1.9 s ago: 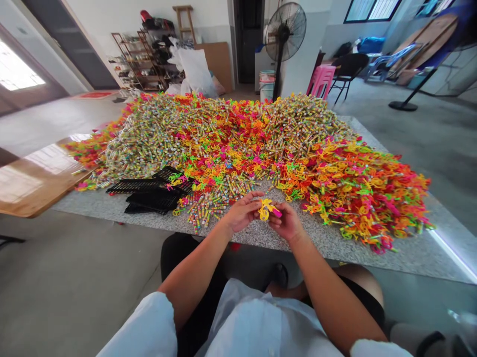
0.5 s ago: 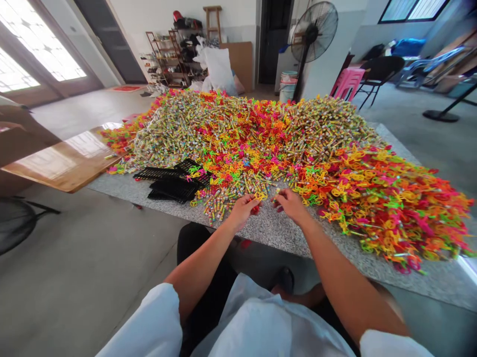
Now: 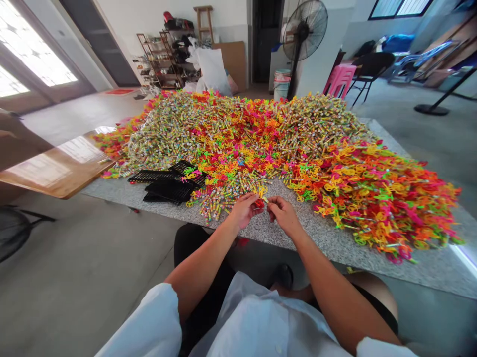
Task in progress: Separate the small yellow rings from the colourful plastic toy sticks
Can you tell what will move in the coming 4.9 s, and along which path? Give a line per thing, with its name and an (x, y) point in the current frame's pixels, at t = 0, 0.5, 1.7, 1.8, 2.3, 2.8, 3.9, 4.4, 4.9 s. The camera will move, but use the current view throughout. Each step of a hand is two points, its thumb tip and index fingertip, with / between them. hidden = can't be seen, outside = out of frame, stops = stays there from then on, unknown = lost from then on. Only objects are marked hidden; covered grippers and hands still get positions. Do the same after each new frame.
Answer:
yellow and red plastic toy pieces: (260, 197) (263, 198) (272, 196) (272, 196) (273, 203) (274, 206) hidden hidden hidden
small striped toy stick: (267, 201) (269, 203) (279, 202) (278, 204) (278, 209) (279, 210) hidden hidden hidden
left hand: (260, 195)/(259, 197) (263, 197)/(262, 201) (273, 201)/(271, 201) (271, 202)/(267, 205) (275, 203)/(275, 205) (275, 203)/(270, 210) (264, 171)/(266, 163) (260, 175)/(262, 171) (255, 176)/(252, 179)
right hand: (268, 204)/(267, 203) (270, 204)/(270, 204) (280, 201)/(280, 200) (277, 202)/(277, 202) (276, 208)/(279, 211) (278, 209)/(280, 211) (266, 183)/(265, 180) (277, 204)/(276, 203) (276, 199)/(278, 204)

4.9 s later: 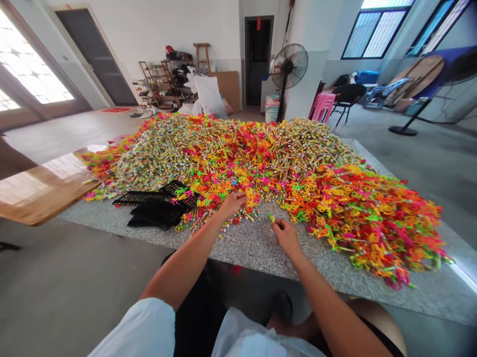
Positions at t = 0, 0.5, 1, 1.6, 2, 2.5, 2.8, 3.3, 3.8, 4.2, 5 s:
small striped toy stick: (272, 219) (270, 213) (274, 219) (279, 226) (277, 228) (278, 231) (278, 231) (280, 226) (278, 231) hidden hidden
yellow, orange and pink plastic toy pieces: (243, 196) (259, 211) (267, 220) (267, 224) (267, 224) (268, 225) (268, 225) (272, 220) (273, 226) hidden hidden
left hand: (250, 198)/(247, 201) (259, 215)/(257, 214) (269, 228)/(265, 228) (270, 224)/(270, 221) (270, 226)/(270, 225) (272, 227)/(270, 226) (272, 226)/(271, 224) (272, 225)/(273, 230) (276, 230)/(276, 237) (268, 210)/(272, 202) (246, 200)/(244, 202)
right hand: (272, 223)/(273, 228) (273, 217)/(274, 215) unknown

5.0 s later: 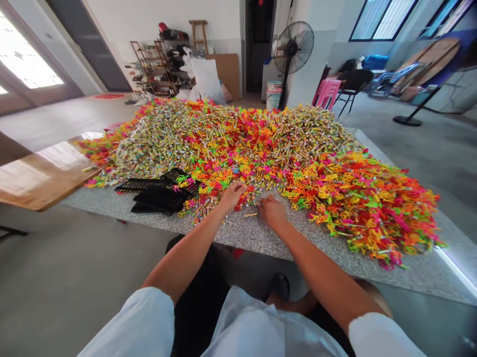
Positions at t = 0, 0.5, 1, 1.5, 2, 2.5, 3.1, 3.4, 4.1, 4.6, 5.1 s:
orange and red plastic toy pieces: (238, 188) (249, 198) (257, 204) (266, 201) (267, 203) (269, 202) (271, 203) (272, 204) hidden hidden hidden
small striped toy stick: hidden (262, 198) (268, 196) (273, 197) (273, 205) (275, 208) (276, 210) (276, 211) hidden hidden hidden
red and orange plastic toy piece: hidden hidden hidden hidden hidden hidden hidden hidden (249, 211) (249, 212) (234, 204)
left hand: (247, 187)/(245, 189) (252, 197)/(252, 196) (255, 206)/(257, 201) (268, 206)/(269, 206) (267, 203)/(266, 204) (269, 202)/(268, 205) (270, 203)/(270, 208) (272, 208)/(273, 216) (232, 191)/(233, 191) (248, 219)/(252, 211) (238, 206)/(235, 206)
right hand: (261, 205)/(263, 203) (263, 198)/(263, 198) (268, 199)/(271, 196) (272, 196)/(274, 196) (275, 207)/(271, 205) (276, 210)/(274, 205) (276, 212)/(274, 208) (276, 215)/(273, 208) (311, 177)/(314, 172) (266, 204)/(267, 202) (250, 198)/(254, 198)

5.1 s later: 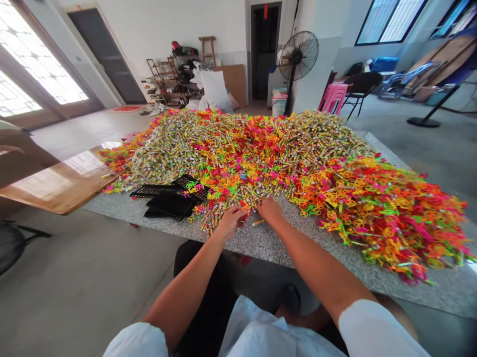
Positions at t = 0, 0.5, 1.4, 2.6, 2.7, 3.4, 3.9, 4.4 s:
red and orange plastic toy piece: (243, 209) (251, 206) (271, 218) (278, 223) (279, 224) hidden hidden hidden
small striped toy stick: (259, 203) (269, 208) (285, 222) (286, 223) (287, 223) hidden hidden hidden
left hand: (247, 211)/(244, 211) (259, 210)/(258, 209) (279, 221)/(275, 222) (281, 228)/(284, 222) (281, 228)/(284, 222) (247, 194)/(247, 189) (229, 184)/(229, 185) (225, 189)/(227, 182)
right hand: (259, 203)/(262, 204) (271, 214)/(270, 208) (287, 218)/(288, 226) (285, 218)/(285, 223) (286, 218)/(287, 225) (341, 179)/(341, 173) (271, 212)/(271, 209) (256, 206)/(259, 204)

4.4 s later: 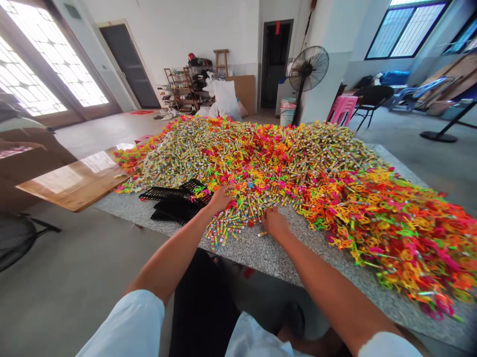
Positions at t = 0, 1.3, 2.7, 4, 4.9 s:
green, yellow and orange plastic toy pieces: (226, 192) (258, 201) (272, 219) (274, 221) (267, 223)
left hand: (232, 196)/(235, 189) (253, 198)/(250, 197) (268, 218)/(266, 215) (270, 222)/(268, 226) (263, 222)/(260, 224)
right hand: (263, 216)/(266, 213) (271, 212)/(269, 210) (275, 220)/(276, 223) (277, 223)/(280, 222) (278, 227)/(279, 223)

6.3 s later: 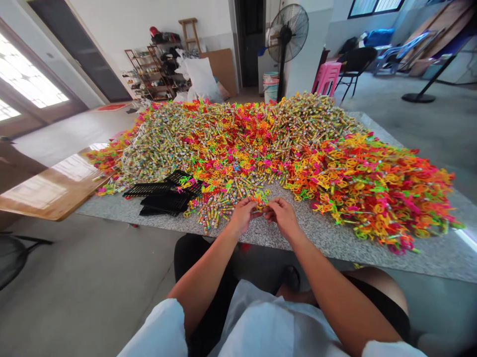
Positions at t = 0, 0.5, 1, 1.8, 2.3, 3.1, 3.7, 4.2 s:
small striped toy stick: hidden hidden hidden hidden (254, 187) (275, 201) (280, 205) (278, 208)
left hand: (259, 202)/(258, 203) (263, 205)/(262, 207) (265, 205)/(262, 211) (268, 203)/(263, 198) (259, 210)/(264, 207) (268, 211)/(265, 210) (270, 204)/(269, 201) (270, 204)/(271, 206)
right hand: (269, 203)/(270, 204) (269, 204)/(269, 205) (270, 206)/(269, 207) (288, 170)/(286, 171) (252, 190)/(253, 189) (279, 201)/(280, 203) (284, 207)/(282, 206) (282, 207)/(282, 212)

